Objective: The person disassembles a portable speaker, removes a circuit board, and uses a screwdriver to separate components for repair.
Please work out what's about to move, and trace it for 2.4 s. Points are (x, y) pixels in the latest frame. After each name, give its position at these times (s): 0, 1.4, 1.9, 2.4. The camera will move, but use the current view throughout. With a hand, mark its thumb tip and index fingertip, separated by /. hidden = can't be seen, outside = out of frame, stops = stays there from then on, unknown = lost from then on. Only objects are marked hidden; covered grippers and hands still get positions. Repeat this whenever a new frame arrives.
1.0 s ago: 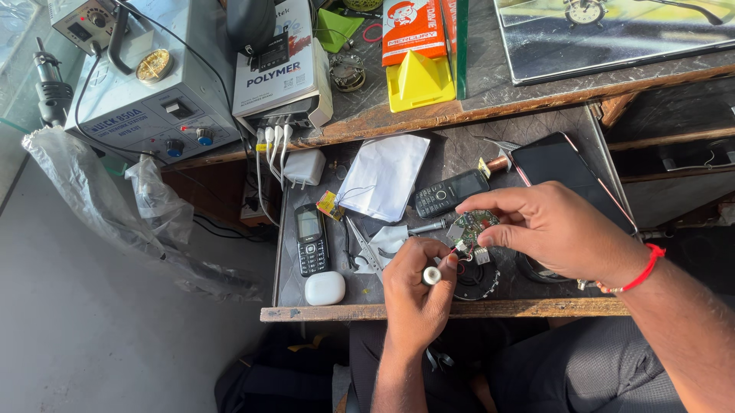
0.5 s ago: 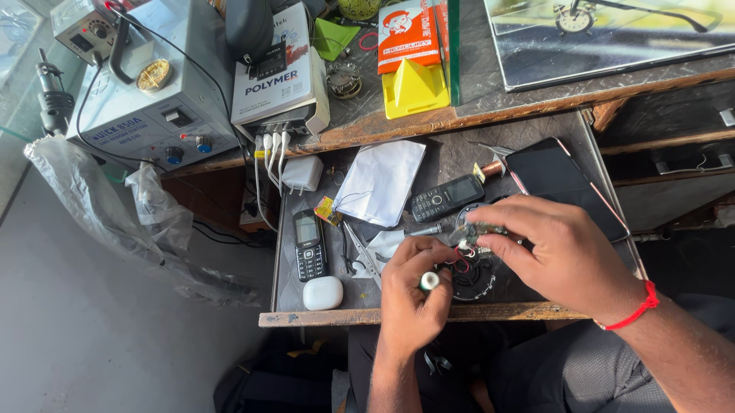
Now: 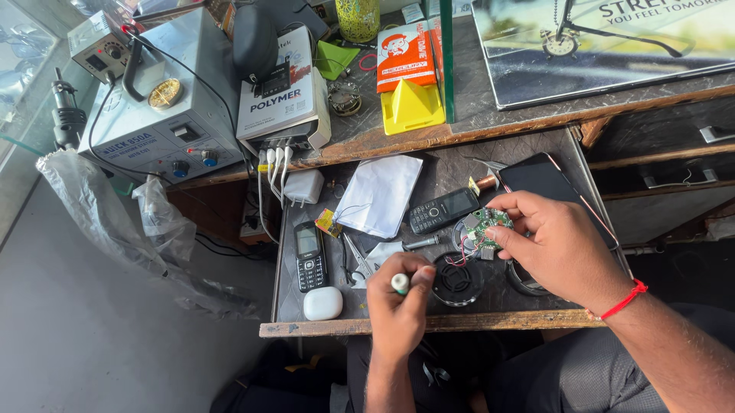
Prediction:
green circuit board with wires: (486, 227) (484, 253) (489, 256) (488, 258)
green screwdriver with white cap: (403, 282) (521, 378) (444, 319) (404, 309)
left hand: (432, 269)/(429, 275) (531, 371)/(535, 309) (454, 306)/(449, 297) (398, 320)/(411, 296)
right hand: (487, 231)/(490, 209) (487, 249)/(468, 234) (493, 272)/(479, 244) (494, 275)/(478, 246)

